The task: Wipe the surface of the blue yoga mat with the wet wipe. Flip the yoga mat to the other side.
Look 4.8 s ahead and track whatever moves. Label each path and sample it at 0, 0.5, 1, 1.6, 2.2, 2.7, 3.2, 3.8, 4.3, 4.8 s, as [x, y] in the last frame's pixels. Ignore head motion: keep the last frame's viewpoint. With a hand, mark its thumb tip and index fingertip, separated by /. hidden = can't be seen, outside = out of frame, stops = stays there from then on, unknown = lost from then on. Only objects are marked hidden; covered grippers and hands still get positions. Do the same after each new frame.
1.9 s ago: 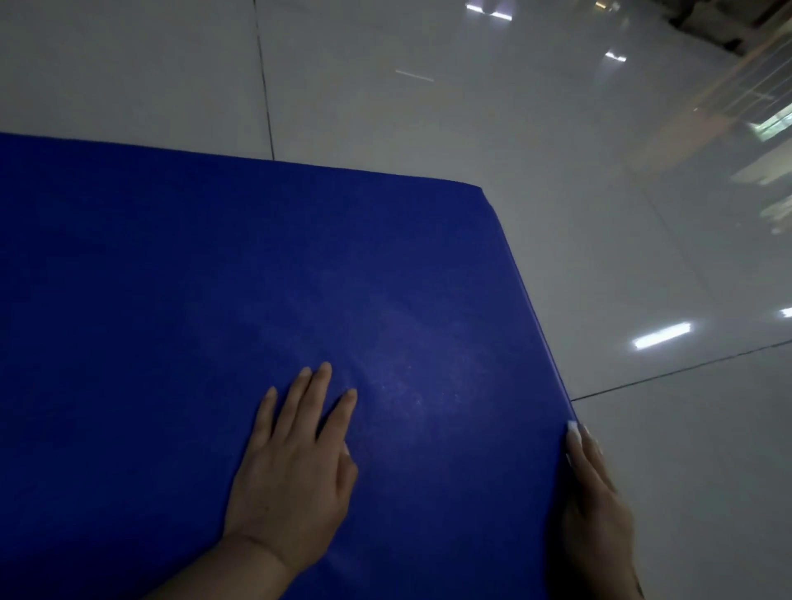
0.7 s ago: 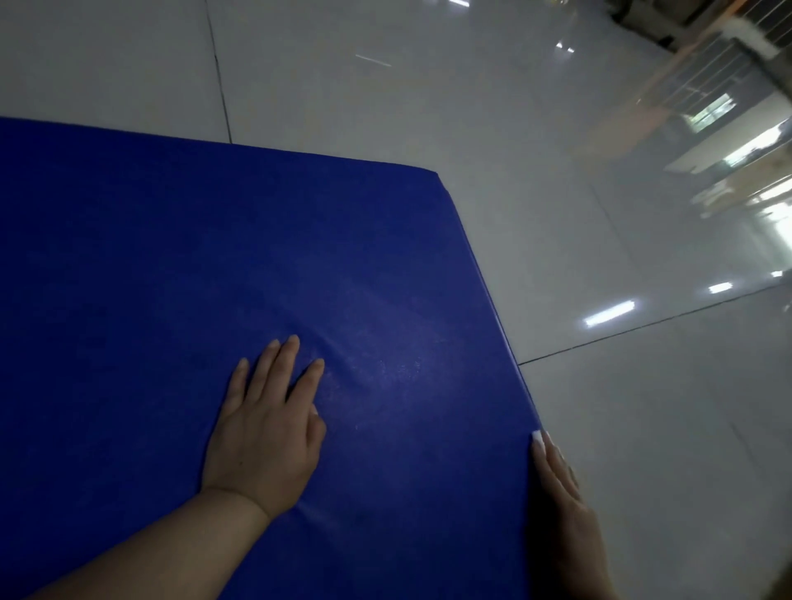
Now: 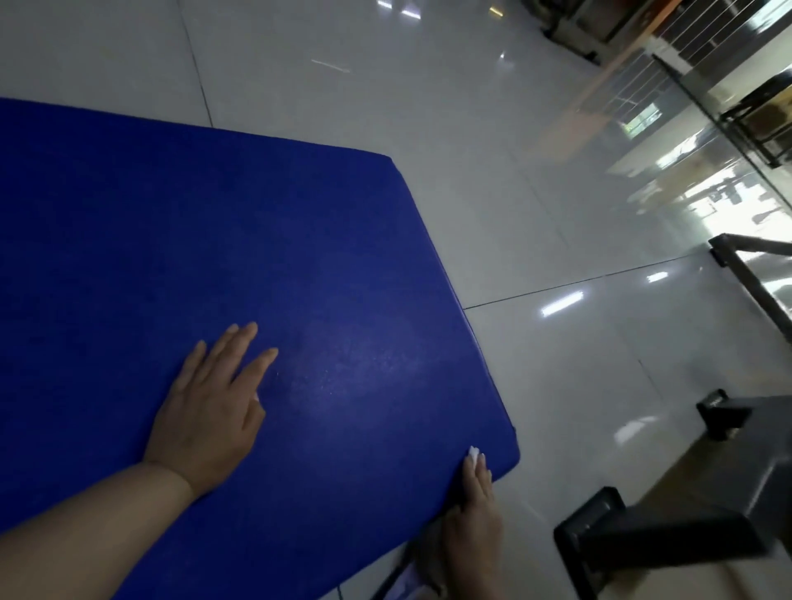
blue yoga mat: [136, 346] [136, 346] [136, 346] [136, 346] [136, 346] [136, 346] [136, 346] [136, 346] [136, 346] outside
white wet wipe: [474, 455] [397, 485] [357, 572] hidden hidden hidden hidden hidden hidden hidden
left hand: [253, 390]/[263, 356] [139, 511]/[185, 407] unknown
right hand: [460, 501]/[474, 449] [423, 504]/[401, 477] outside/[373, 509] unknown

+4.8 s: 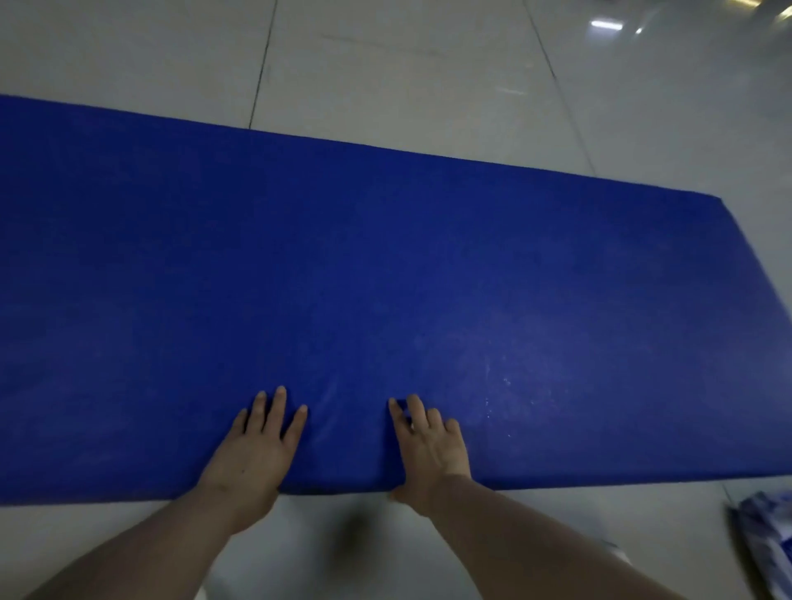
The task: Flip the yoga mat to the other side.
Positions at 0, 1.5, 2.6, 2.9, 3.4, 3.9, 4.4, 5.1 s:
blue yoga mat: [365, 309] [328, 157] [246, 162] [291, 123] [277, 154] [287, 269] [289, 287] [329, 284]
left hand: [274, 465]/[299, 394] outside unknown
right hand: [384, 484]/[391, 389] outside unknown

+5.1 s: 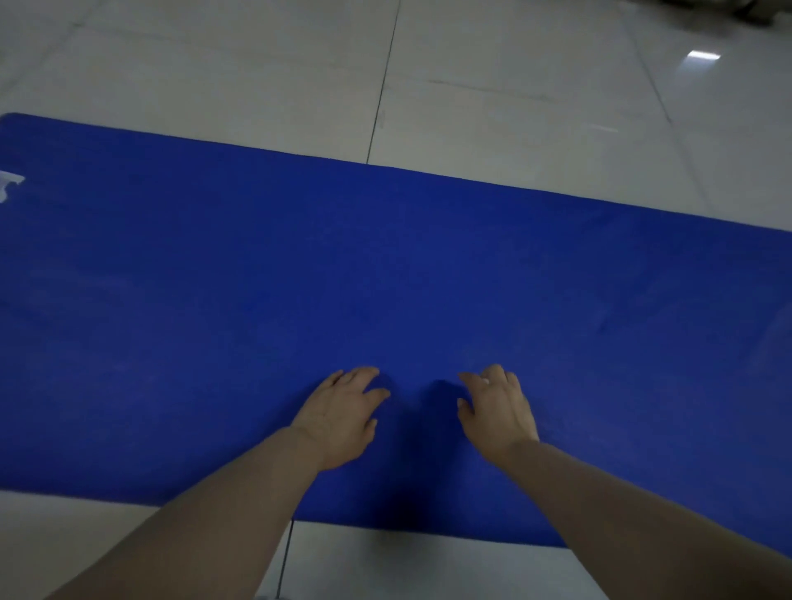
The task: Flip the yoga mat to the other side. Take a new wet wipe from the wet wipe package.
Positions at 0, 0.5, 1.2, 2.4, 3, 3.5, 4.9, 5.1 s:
white wet wipe: [485, 381] hidden hidden hidden hidden hidden outside outside
left hand: [378, 411]/[391, 376] [411, 412]/[426, 384] unknown
right hand: [459, 389]/[460, 364] [609, 434]/[566, 369] unknown

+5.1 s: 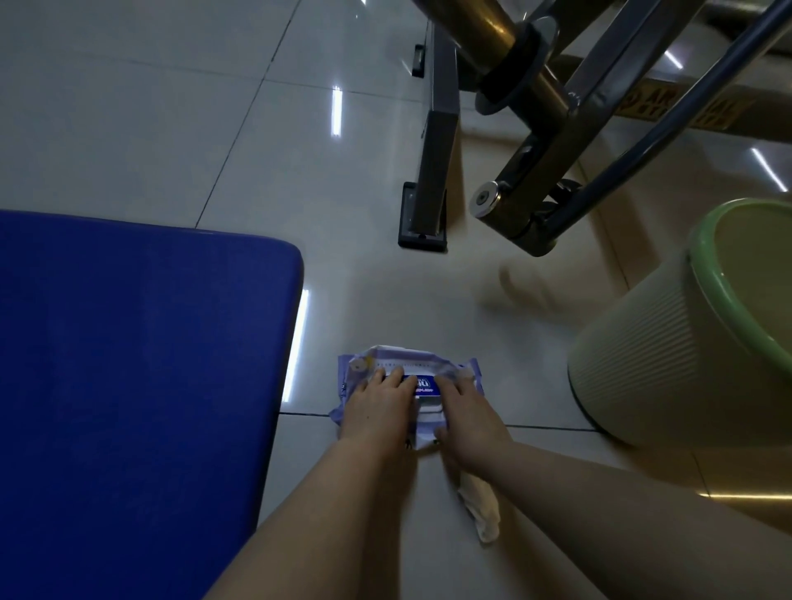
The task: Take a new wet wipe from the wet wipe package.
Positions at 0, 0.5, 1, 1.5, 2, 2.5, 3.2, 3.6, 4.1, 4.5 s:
purple wet wipe package: [417, 391] [417, 393] [411, 396] [414, 396] [412, 394] [409, 386] [403, 395] stops
left hand: [413, 418]/[417, 363] [390, 365]/[381, 356] [394, 391]/[394, 383] [404, 388]/[400, 371] [396, 386]/[398, 383] [414, 403]/[396, 377] [369, 376]/[393, 373] stops
right hand: [431, 419]/[429, 371] [428, 410]/[427, 396] [436, 398]/[416, 380] [422, 389]/[415, 380] [422, 386]/[419, 385] [407, 375]/[409, 388] [408, 385]/[406, 392] [403, 378]/[400, 377] [411, 380]/[413, 381] [405, 378]/[405, 369]

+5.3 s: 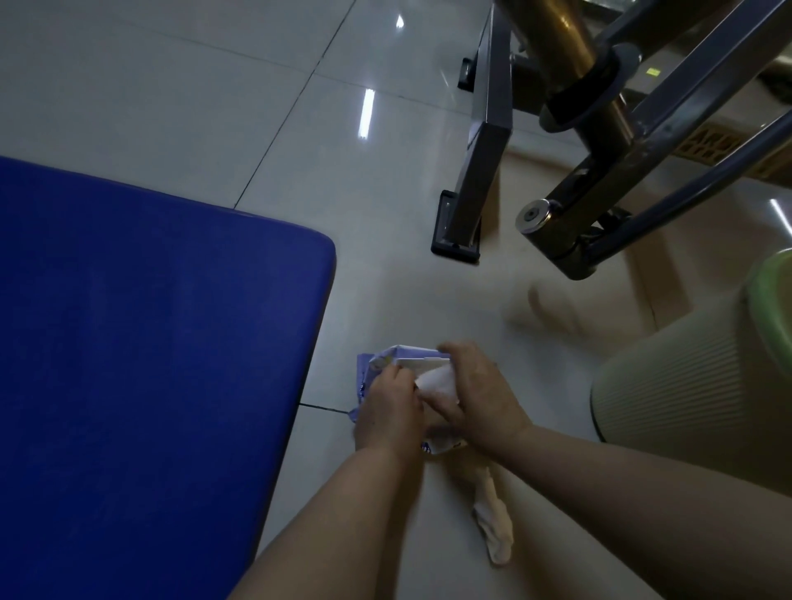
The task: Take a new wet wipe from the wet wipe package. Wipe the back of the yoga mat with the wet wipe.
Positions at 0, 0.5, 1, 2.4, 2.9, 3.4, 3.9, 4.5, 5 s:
purple wet wipe package: [421, 396] [440, 400] [431, 404] [427, 429] [427, 429] hidden hidden hidden hidden
white wet wipe: [437, 385] [506, 380] hidden hidden hidden hidden hidden hidden hidden
left hand: [412, 383]/[413, 378] [431, 420]/[440, 386] [427, 469]/[411, 397] [270, 423]/[281, 356] unknown
right hand: [428, 386]/[435, 362] [528, 363]/[504, 355] [454, 369]/[448, 359] [332, 366]/[315, 345] unknown

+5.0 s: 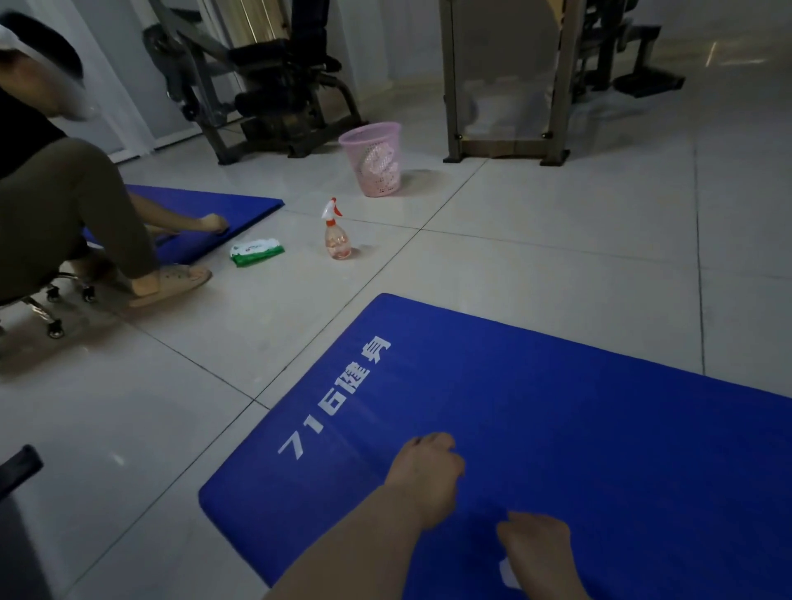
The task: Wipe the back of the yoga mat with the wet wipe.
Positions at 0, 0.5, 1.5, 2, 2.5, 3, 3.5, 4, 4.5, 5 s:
white wet wipe: [509, 572] [495, 479] [406, 417] [390, 422] [411, 403] [372, 406] [293, 421] [252, 466] [352, 374] [372, 301]
left hand: [446, 472]/[455, 460] [395, 413]/[406, 408] [350, 390]/[348, 373] [322, 362]/[327, 365] [324, 388]/[329, 384] [315, 395]/[320, 381] [325, 382]/[331, 371] [310, 395]/[319, 380] [347, 356]/[351, 340] [345, 365]/[355, 345]
right hand: [499, 541]/[500, 533] [488, 473]/[493, 469] [407, 409]/[413, 401] [388, 432]/[381, 428] [408, 398]/[399, 399] [375, 394]/[370, 392] [293, 415]/[287, 415] [216, 507]/[226, 470] [358, 388]/[343, 364] [372, 307]/[378, 289]

